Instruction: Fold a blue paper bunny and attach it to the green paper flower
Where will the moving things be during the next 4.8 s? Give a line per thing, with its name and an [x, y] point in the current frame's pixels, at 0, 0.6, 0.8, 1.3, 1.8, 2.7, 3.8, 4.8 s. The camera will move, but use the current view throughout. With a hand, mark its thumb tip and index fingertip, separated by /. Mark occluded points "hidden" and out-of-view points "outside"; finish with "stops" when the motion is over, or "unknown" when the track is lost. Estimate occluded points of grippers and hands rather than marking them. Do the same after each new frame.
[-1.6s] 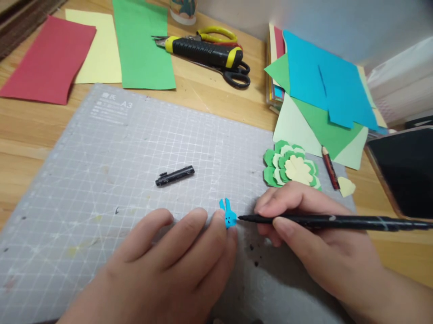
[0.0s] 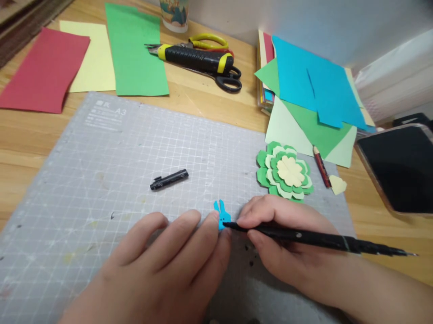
blue paper bunny: [223, 216] [223, 216] [223, 216] [223, 216] [223, 216] [223, 216] [223, 216] [224, 226]
black pen cap: [169, 180] [169, 180] [169, 180] [169, 180] [169, 180] [173, 178] [235, 272] hidden
left hand: [218, 273]/[228, 241] [218, 267]/[228, 239] [218, 268]/[228, 239] [219, 270]/[228, 240] [218, 270]/[228, 240] [181, 191]/[170, 177] [208, 269]/[229, 280] [207, 212]/[201, 194]
right hand: [251, 225]/[243, 237] [250, 225]/[244, 233] [255, 222]/[252, 230] [250, 226]/[244, 234] [252, 224]/[246, 234] [302, 203]/[303, 201] unknown

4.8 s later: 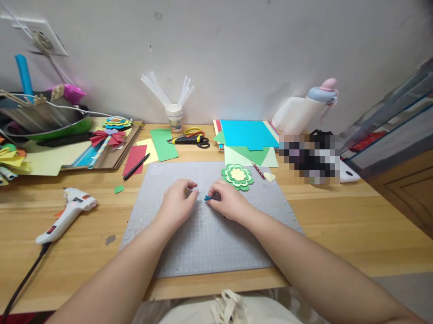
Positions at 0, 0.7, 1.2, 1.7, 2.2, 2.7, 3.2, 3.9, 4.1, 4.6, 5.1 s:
left hand: [198, 190]/[197, 187] [204, 192]/[201, 196] [206, 194]/[201, 199] [207, 197]/[202, 202] [206, 195]/[201, 200] [207, 197]/[203, 200] [208, 197]/[202, 203] [209, 199]/[203, 202] [202, 188]/[203, 198] [204, 191]/[198, 200] [204, 192]/[199, 200]
right hand: [209, 202]/[210, 199] [204, 193]/[208, 198] [204, 194]/[209, 200] [203, 197]/[209, 200] [205, 195]/[210, 201] [203, 199]/[208, 203] [205, 192]/[211, 198] [204, 195]/[210, 202] [209, 195]/[208, 198] [206, 194]/[210, 202] [208, 191]/[212, 200]

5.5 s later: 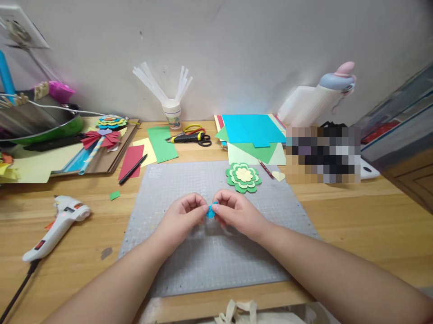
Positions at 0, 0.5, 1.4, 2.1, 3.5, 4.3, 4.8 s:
blue paper bunny: [211, 211] [210, 209] [211, 210] [205, 204] [211, 210] stops
left hand: [212, 204]/[206, 210] [212, 205]/[206, 208] [214, 208]/[207, 211] [207, 200]/[201, 204] [212, 210]/[207, 216] [205, 211]/[206, 215] [207, 209]/[208, 210]
right hand: [210, 205]/[215, 209] [210, 207]/[214, 209] [211, 209]/[216, 211] [205, 211]/[209, 216] [213, 213]/[222, 217] [216, 214]/[224, 218] [214, 217]/[222, 219]

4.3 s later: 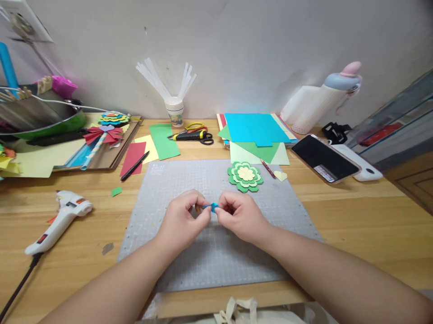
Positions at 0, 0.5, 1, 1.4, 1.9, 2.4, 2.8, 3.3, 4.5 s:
blue paper bunny: [213, 207] [213, 207] [209, 218] [208, 230] [213, 211] [209, 195] [209, 196] [212, 197] [213, 201]
left hand: [207, 208]/[208, 212] [209, 207]/[210, 207] [212, 210]/[207, 214] [212, 221]/[205, 228] [211, 205]/[211, 206] [210, 200]/[202, 205] [212, 201]/[204, 206] [213, 194]/[204, 196] [209, 202]/[211, 204]
right hand: [217, 211]/[226, 216] [216, 214]/[224, 217] [213, 217]/[219, 218] [212, 227]/[218, 227] [216, 210]/[221, 214] [213, 197]/[217, 199] [211, 199]/[216, 204] [210, 202]/[216, 204] [212, 209]/[219, 212]

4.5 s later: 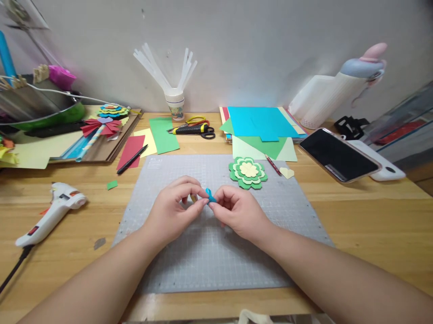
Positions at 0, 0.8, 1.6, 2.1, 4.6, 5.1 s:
blue paper bunny: [210, 197] [210, 197] [209, 202] [209, 200] [238, 168] [225, 176]
right hand: [209, 206]/[216, 209] [208, 208]/[216, 210] [205, 212]/[216, 212] [206, 211]/[215, 212] [233, 171]/[233, 173] [221, 180]/[220, 183]

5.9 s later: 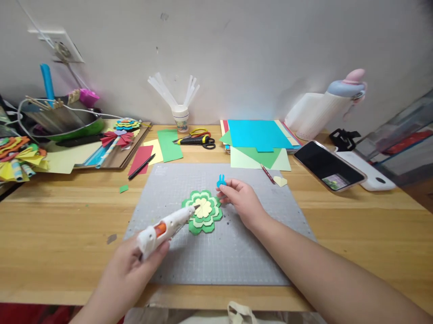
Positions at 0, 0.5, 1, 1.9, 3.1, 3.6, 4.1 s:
blue paper bunny: [221, 182] [221, 181] [221, 181] [221, 181] [221, 182] [217, 184] [212, 189]
white hot glue gun: [164, 230] [170, 217] [171, 221] [171, 221] [194, 188] [133, 201] [63, 217]
left hand: [169, 241]/[169, 236] [176, 225]/[177, 222] [176, 229]/[173, 236] [178, 232]/[171, 241] [197, 197]/[169, 207] unknown
right hand: [218, 185]/[220, 189] [218, 185]/[220, 189] [218, 185]/[220, 189] [218, 185]/[220, 189] [219, 186]/[220, 189] [215, 189]/[216, 192] [211, 193]/[215, 202]

